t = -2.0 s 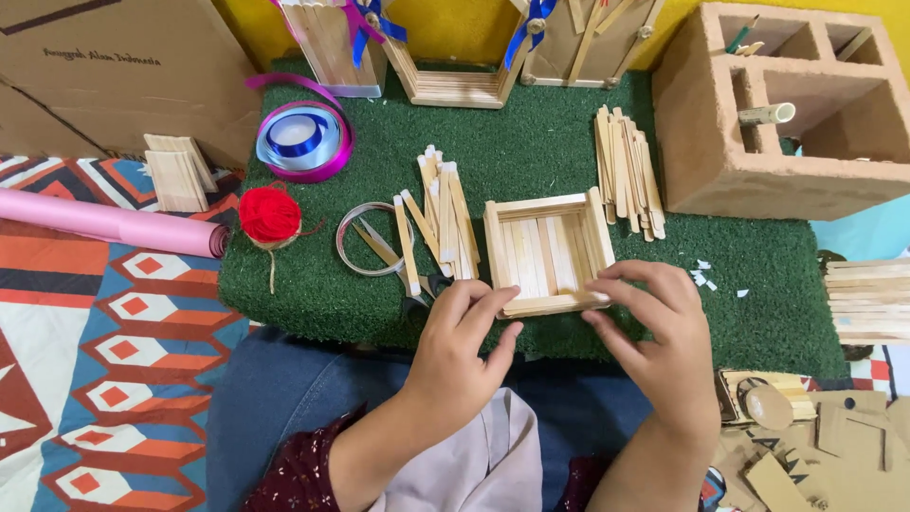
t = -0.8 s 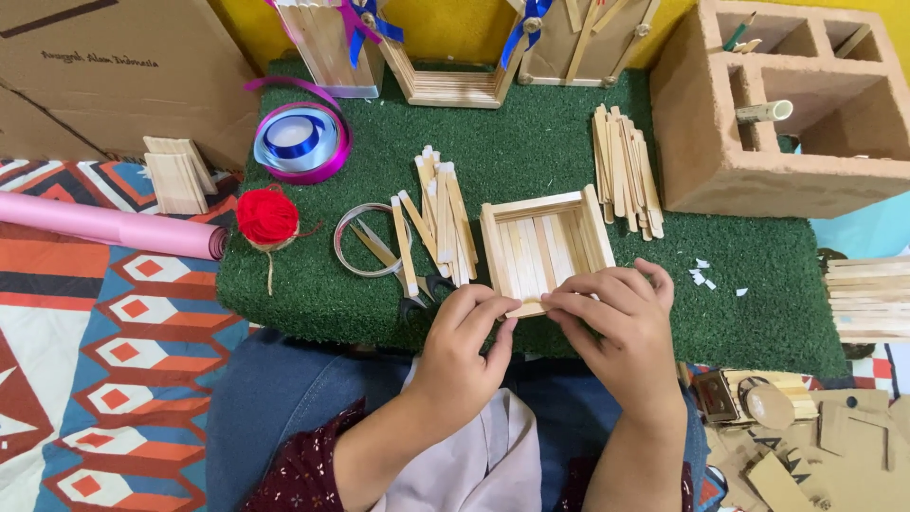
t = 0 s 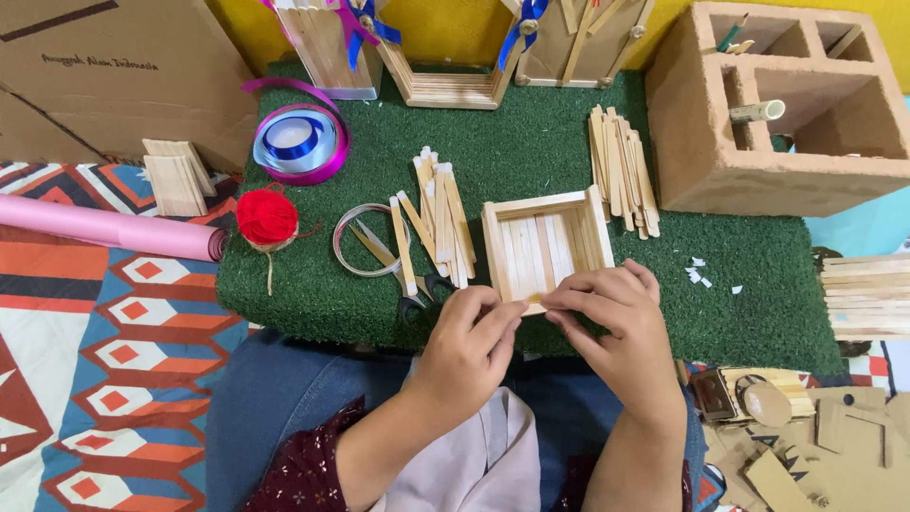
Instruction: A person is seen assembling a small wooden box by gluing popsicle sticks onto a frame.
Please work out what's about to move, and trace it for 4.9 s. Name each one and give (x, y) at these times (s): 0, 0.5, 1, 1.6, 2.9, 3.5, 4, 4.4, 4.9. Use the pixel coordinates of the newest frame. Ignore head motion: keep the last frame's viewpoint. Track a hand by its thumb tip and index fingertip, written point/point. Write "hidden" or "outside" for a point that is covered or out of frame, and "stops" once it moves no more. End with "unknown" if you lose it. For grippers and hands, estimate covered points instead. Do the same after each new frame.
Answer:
small white paper scrap: (737, 289) (737, 289) (737, 289) (737, 289) (737, 289) (737, 289) (737, 289) (737, 289) (759, 316)
left hand: (509, 324)/(522, 303) (511, 306)/(520, 299) (507, 308)/(521, 294) (508, 311)/(514, 309) (503, 306)/(509, 294) (499, 296)/(511, 289) (499, 304)/(507, 293) (500, 300)/(507, 290) (501, 310)/(506, 280)
right hand: (550, 322)/(544, 308) (564, 301)/(564, 297) (635, 293)/(632, 287) (618, 290)/(623, 280) (618, 290)/(615, 280) (614, 293)/(611, 281) (610, 292)/(610, 279) (614, 289)/(615, 279) (761, 325)/(757, 309)

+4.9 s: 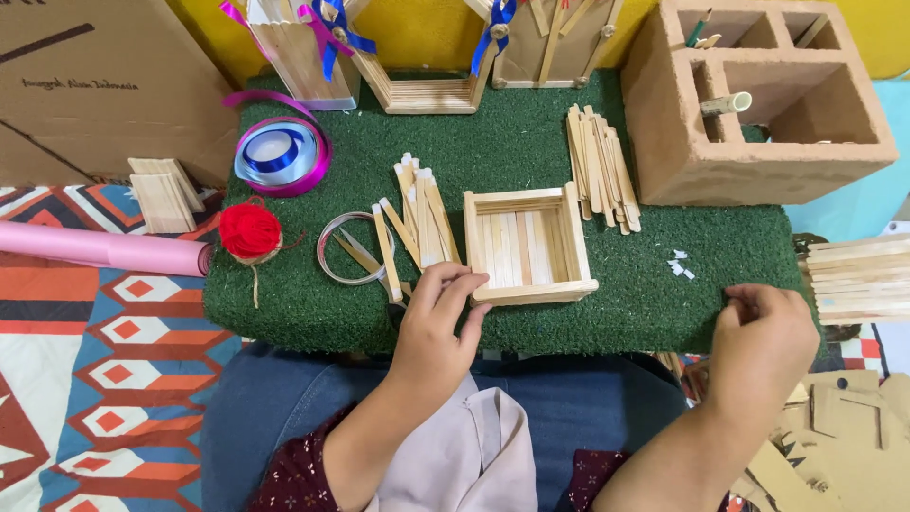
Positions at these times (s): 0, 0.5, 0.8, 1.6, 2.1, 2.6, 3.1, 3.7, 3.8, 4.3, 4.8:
square popsicle stick box: (529, 247) (520, 242) (523, 241) (536, 254) (547, 251) (540, 263) (530, 255) stops
popsicle stick with taped ends: hidden hidden hidden hidden hidden hidden hidden (442, 224) (440, 220) (524, 297) (517, 326)
left hand: (483, 308)/(485, 279) (472, 291)/(470, 263) (480, 292)/(477, 265) (511, 355)/(508, 299) (503, 348)/(511, 294) (486, 328)/(466, 269) (449, 304)/(453, 265) (425, 256)/(414, 257) (417, 254)/(409, 257) (458, 335)/(456, 326) (475, 341)/(473, 320)
right hand: (741, 311)/(736, 295) (707, 271)/(703, 260) (654, 280)/(651, 257) (556, 341)/(646, 223) (622, 306)/(688, 228) (623, 293)/(659, 236) (639, 267)/(655, 231) (650, 263)/(650, 248) (655, 260)/(653, 251) (563, 311)/(587, 272) (571, 346)/(578, 324)

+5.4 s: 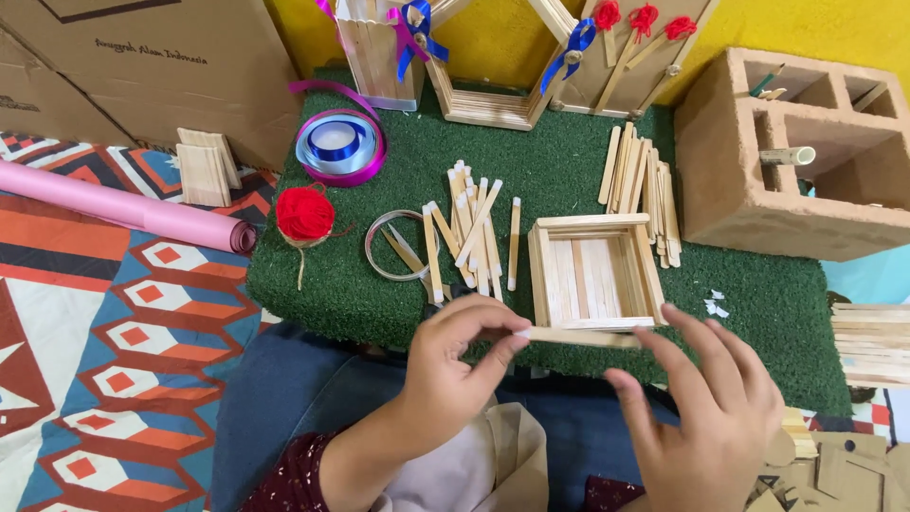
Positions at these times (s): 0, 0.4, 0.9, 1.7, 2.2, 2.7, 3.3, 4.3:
popsicle stick with taped ends: (577, 337) (594, 377) (564, 362) stops
left hand: (522, 343)/(526, 329) (548, 371)/(561, 350) (546, 366)/(551, 359) (547, 367)/(549, 362) (549, 367)/(547, 360) (549, 367)/(549, 355) (549, 369)/(550, 357) (549, 372)/(551, 362)
right hand: (609, 370)/(643, 334) (565, 374)/(572, 359) (561, 374)/(563, 358) (557, 377)/(560, 365) (557, 376)/(565, 361) (559, 373)/(567, 355) (558, 376)/(563, 359) (560, 379)/(562, 364)

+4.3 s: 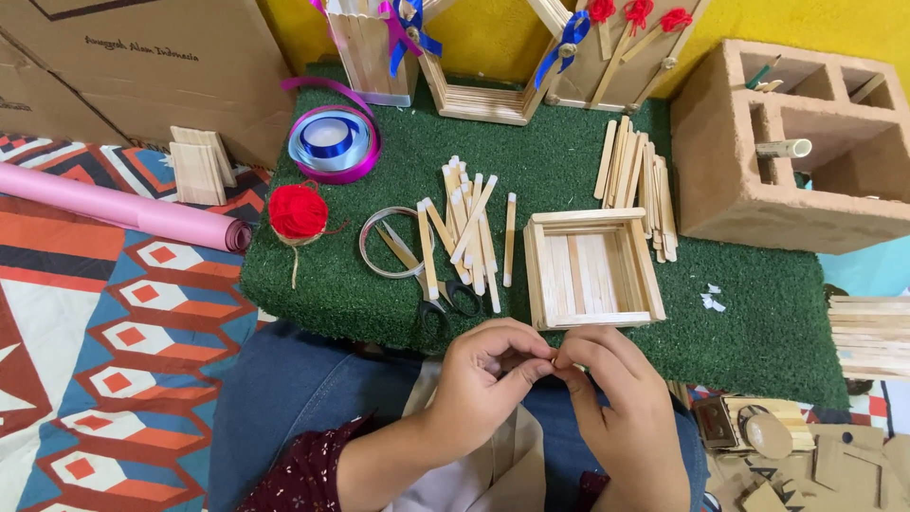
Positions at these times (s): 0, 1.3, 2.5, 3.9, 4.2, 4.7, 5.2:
popsicle stick with taped ends: (559, 363) (562, 365) (536, 319) (476, 337) (474, 329) (471, 340) (470, 337)
left hand: (546, 369)/(547, 359) (545, 362)/(543, 345) (481, 306)/(484, 292) (520, 342)/(522, 334) (521, 340)/(522, 337) (517, 343)/(514, 339) (514, 342)/(514, 336)
right hand: (557, 376)/(558, 361) (569, 373)/(567, 357) (596, 356)/(598, 325) (535, 351)/(538, 331) (535, 351)/(532, 338) (535, 353)/(536, 338) (530, 351)/(525, 336)

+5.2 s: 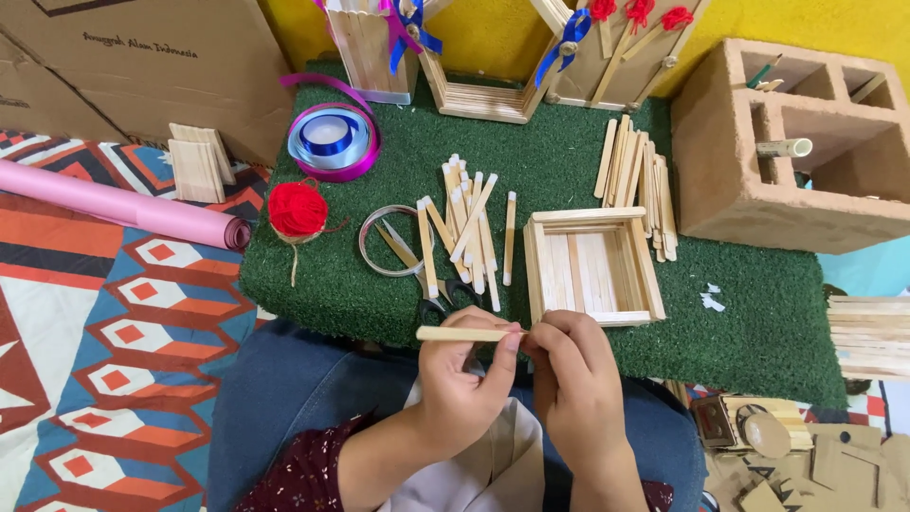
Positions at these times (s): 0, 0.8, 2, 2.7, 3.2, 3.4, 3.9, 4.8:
popsicle stick with taped ends: (471, 334) (473, 340) (468, 335) (484, 344) (473, 322) (475, 329) (487, 338) (513, 400)
left hand: (515, 339)/(515, 333) (515, 342)/(513, 336) (514, 341)/(511, 337) (525, 347)/(522, 344) (516, 340)/(516, 335) (519, 341)/(517, 336) (526, 347)/(528, 341) (542, 372)/(532, 365)
right hand: (531, 348)/(526, 333) (529, 352)/(535, 335) (538, 353)/(543, 336) (527, 348)/(540, 335) (543, 353)/(544, 335) (537, 348)/(543, 336) (534, 335)/(540, 331) (549, 352)/(554, 341)

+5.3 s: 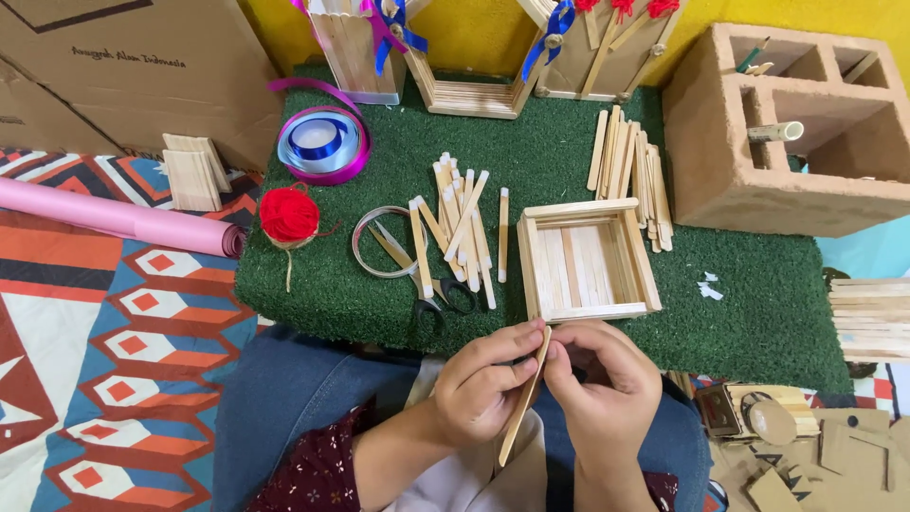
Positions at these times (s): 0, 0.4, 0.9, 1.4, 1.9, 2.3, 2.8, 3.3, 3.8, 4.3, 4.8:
popsicle stick with taped ends: (525, 397) (529, 401) (480, 349) (494, 362) (472, 340) (514, 355) (520, 344) (594, 315) (593, 308) (611, 298) (586, 304)
left hand: (547, 369)/(533, 368) (552, 371)/(541, 372) (520, 347)/(512, 341) (531, 358)/(517, 359) (498, 335)/(504, 315) (501, 335)/(505, 310) (500, 334)/(502, 290) (541, 343)/(545, 296) (539, 326)/(548, 297) (539, 318)/(547, 300) (539, 317)/(545, 292)
right hand: (546, 353)/(554, 342) (558, 359)/(561, 347) (673, 317)/(667, 309) (596, 341)/(598, 334) (733, 304)/(729, 285) (721, 307)/(727, 301) (551, 386)/(558, 360) (660, 332)/(658, 310) (651, 324)/(648, 304) (667, 315)/(667, 295) (642, 317)/(639, 298)

